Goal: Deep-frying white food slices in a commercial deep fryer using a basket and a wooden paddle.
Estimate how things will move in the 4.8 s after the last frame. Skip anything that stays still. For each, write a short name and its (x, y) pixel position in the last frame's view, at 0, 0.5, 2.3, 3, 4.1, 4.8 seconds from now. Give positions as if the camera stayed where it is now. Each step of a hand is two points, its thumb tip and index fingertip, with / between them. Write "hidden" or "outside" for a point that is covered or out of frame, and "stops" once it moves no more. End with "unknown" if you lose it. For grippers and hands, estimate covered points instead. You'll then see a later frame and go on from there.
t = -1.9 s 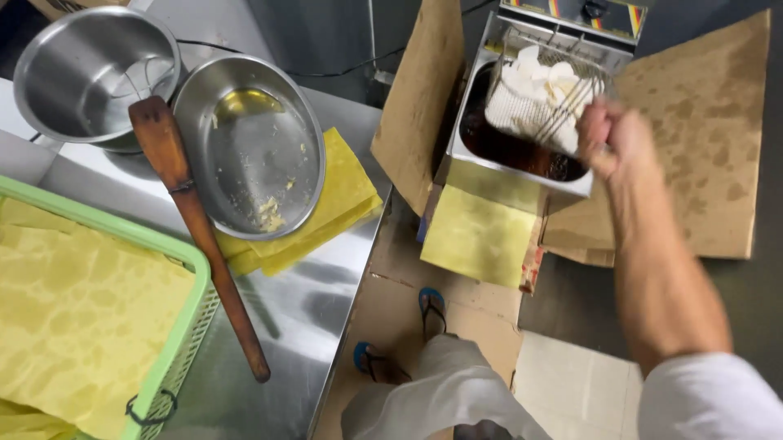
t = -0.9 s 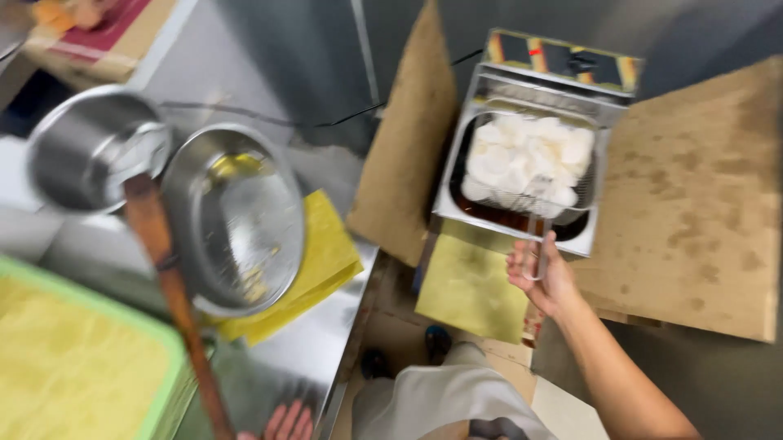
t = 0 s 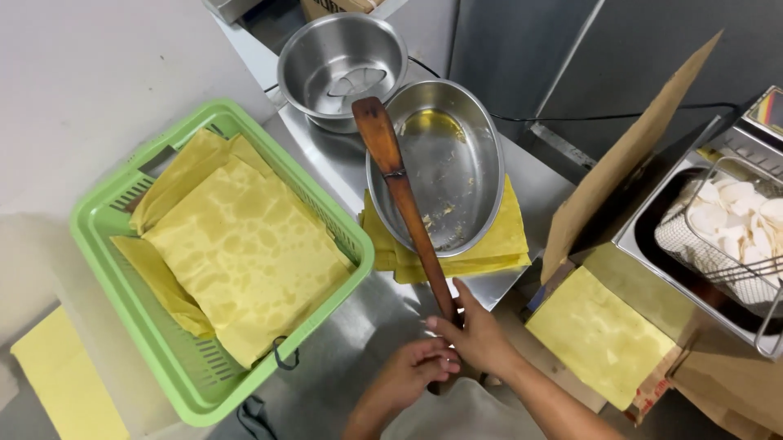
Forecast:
wire fry basket with white slices: (738, 230) (738, 230) outside outside outside outside
wooden paddle with attached mesh strainer: (399, 186) (445, 182) outside outside outside outside
left hand: (445, 368)/(459, 355) (433, 262)/(427, 242) outside outside outside outside
right hand: (431, 320)/(456, 279) (495, 345)/(479, 332) outside outside outside outside

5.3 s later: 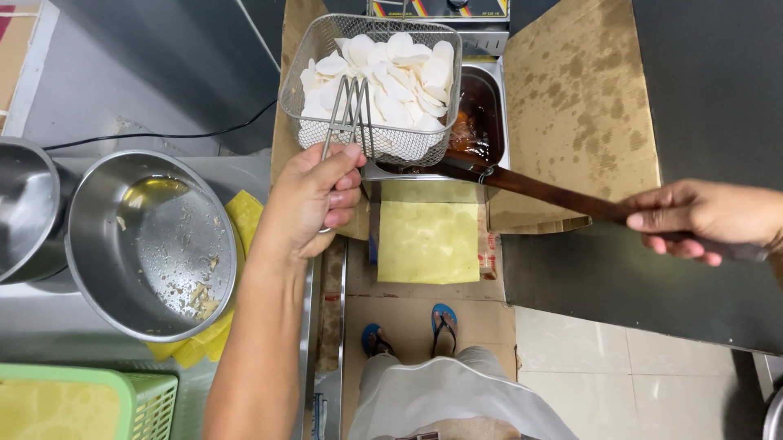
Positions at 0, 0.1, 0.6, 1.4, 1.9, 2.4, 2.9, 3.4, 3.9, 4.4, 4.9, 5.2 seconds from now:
wire fry basket with white slices: (373, 90) (367, 92) (368, 96) (375, 98) (382, 93) (377, 103) (354, 114) (358, 113) (350, 165) (378, 210) (389, 240) (388, 240)
wooden paddle with attached mesh strainer: (495, 177) (494, 184) (561, 170) (501, 171) (557, 195) (566, 141) (531, 175) (509, 202) (529, 228) (555, 155) (499, 176) (491, 191)
left hand: (359, 146)/(354, 159) (356, 149)/(351, 163) (355, 152)/(351, 163) (358, 152)/(354, 164) (346, 143)/(346, 157) (343, 157)/(341, 171) (331, 169)/(331, 182) (314, 184)/(317, 195) (324, 283)/(330, 289) (368, 333)/(359, 339) (384, 370)/(375, 375) (383, 373)/(374, 379)
right hand: (636, 227)/(606, 223) (626, 251)/(608, 246) (669, 272)/(664, 233) (634, 218)/(613, 192) (697, 305)/(689, 264) (674, 197)/(665, 177) (654, 216)/(635, 199) (641, 282)/(621, 255) (602, 336)/(596, 327) (662, 235)/(646, 194) (608, 219)/(590, 194) (597, 262)/(581, 229)

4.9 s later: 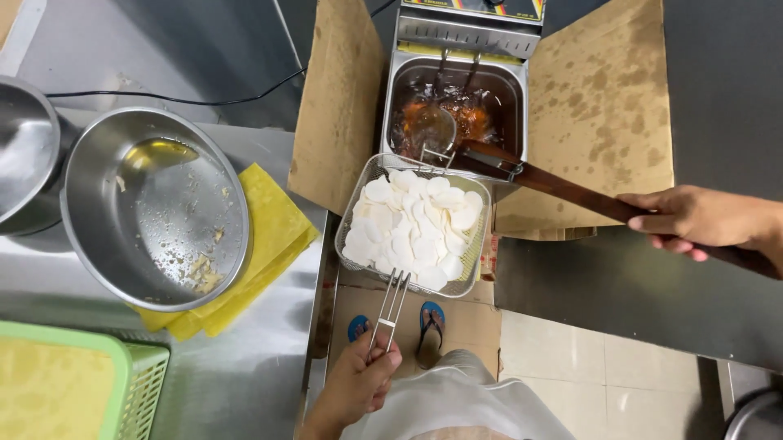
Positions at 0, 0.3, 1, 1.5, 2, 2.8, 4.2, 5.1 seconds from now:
wire fry basket with white slices: (414, 226) (413, 226) (419, 227) (415, 237) (413, 246) (397, 235) (412, 249) (411, 253)
wooden paddle with attached mesh strainer: (526, 175) (514, 189) (541, 219) (541, 228) (546, 181) (525, 222) (527, 251) (498, 217)
left hand: (398, 355)/(390, 360) (398, 358)/(389, 364) (397, 358)/(388, 361) (397, 362)/(386, 367) (394, 376)/(383, 380) (387, 365)/(377, 370) (415, 337)/(407, 340) (425, 324)/(413, 342)
right hand: (634, 226)/(615, 200) (616, 268)/(600, 235) (600, 329)/(584, 311) (591, 343)/(578, 323) (646, 248)/(646, 240) (615, 334)/(593, 313) (565, 368)/(559, 369) unknown

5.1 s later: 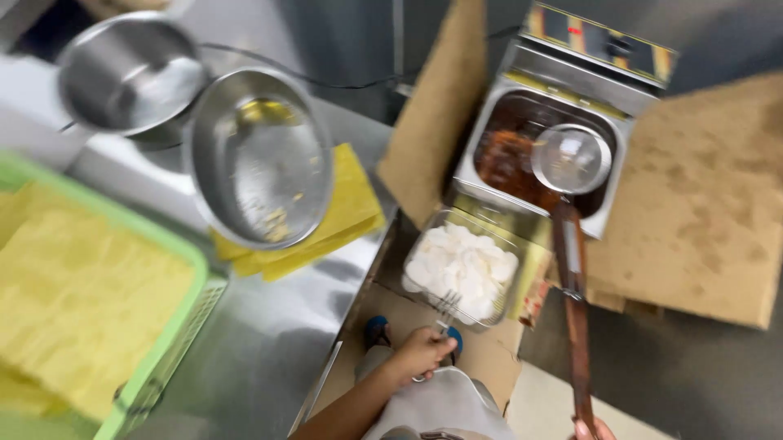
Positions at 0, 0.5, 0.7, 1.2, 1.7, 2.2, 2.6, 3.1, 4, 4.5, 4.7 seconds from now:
wire fry basket with white slices: (462, 268) (452, 272) (446, 279) (448, 280) (460, 268) (468, 266) stops
wooden paddle with attached mesh strainer: (559, 261) (548, 239) (455, 235) (417, 235) (560, 229) (639, 229) (622, 219) (615, 228) (670, 201) (644, 224) (641, 227)
left hand: (456, 340)/(440, 353) (462, 338)/(454, 343) (461, 339)/(452, 347) (464, 337)/(459, 348) (456, 340)/(447, 345) (456, 339)/(435, 344) (456, 340)/(445, 346) (456, 340)/(443, 347) (452, 338)/(437, 344) (454, 336)/(442, 342) (455, 335)/(443, 342)

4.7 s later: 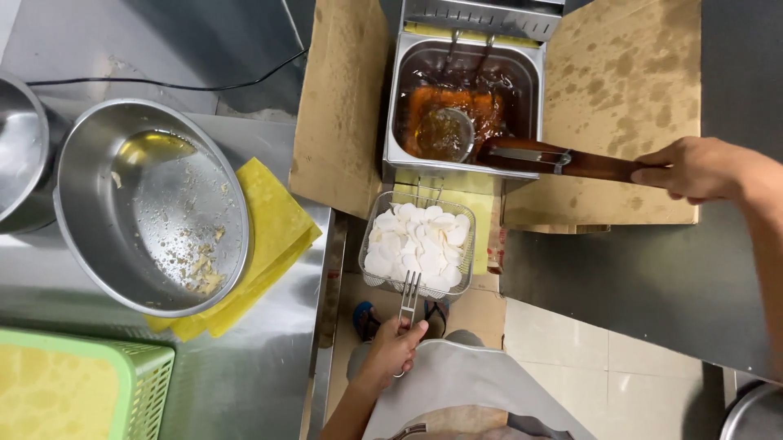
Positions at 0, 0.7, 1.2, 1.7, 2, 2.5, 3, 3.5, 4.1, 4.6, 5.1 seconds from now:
wooden paddle with attached mesh strainer: (571, 163) (612, 129) (601, 152) (543, 167) (562, 172) (616, 126) (549, 162) (570, 189) (595, 160) (549, 183) (559, 235)
right hand: (634, 174)/(633, 170) (681, 159)/(687, 146) (663, 158)/(666, 156) (596, 190)/(592, 185) (623, 209)/(617, 198) (677, 152)/(687, 135) (607, 175)/(608, 170) (635, 228)/(625, 216) (654, 179)/(657, 179) (609, 213)/(608, 201) (591, 294)/(598, 305)

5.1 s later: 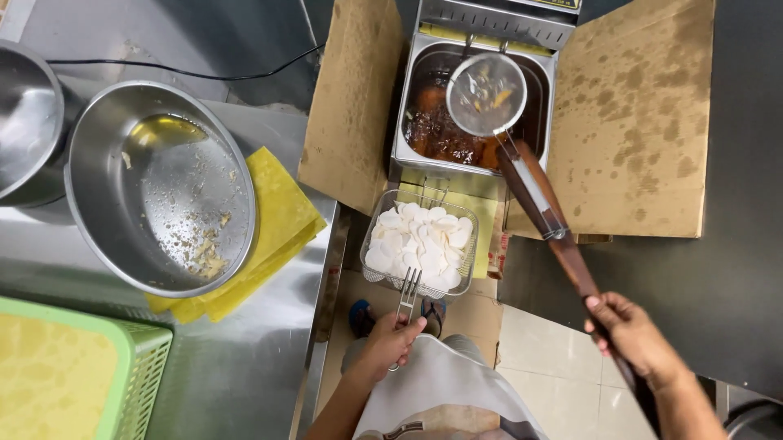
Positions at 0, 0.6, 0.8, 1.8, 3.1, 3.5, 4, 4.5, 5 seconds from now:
wire fry basket with white slices: (420, 242) (416, 248) (415, 249) (398, 262) (405, 253) (415, 243) stops
wooden paddle with attached mesh strainer: (560, 241) (548, 251) (551, 251) (437, 200) (587, 170) (584, 163) (560, 174) (537, 174) (625, 147)
right hand: (589, 302)/(596, 313) (567, 309)/(569, 325) (570, 312)/(571, 326) (502, 274)/(506, 258) (624, 245)/(630, 242) (630, 206)/(622, 189) (609, 196)/(601, 199) (571, 195)/(587, 207) (671, 180)/(695, 189)

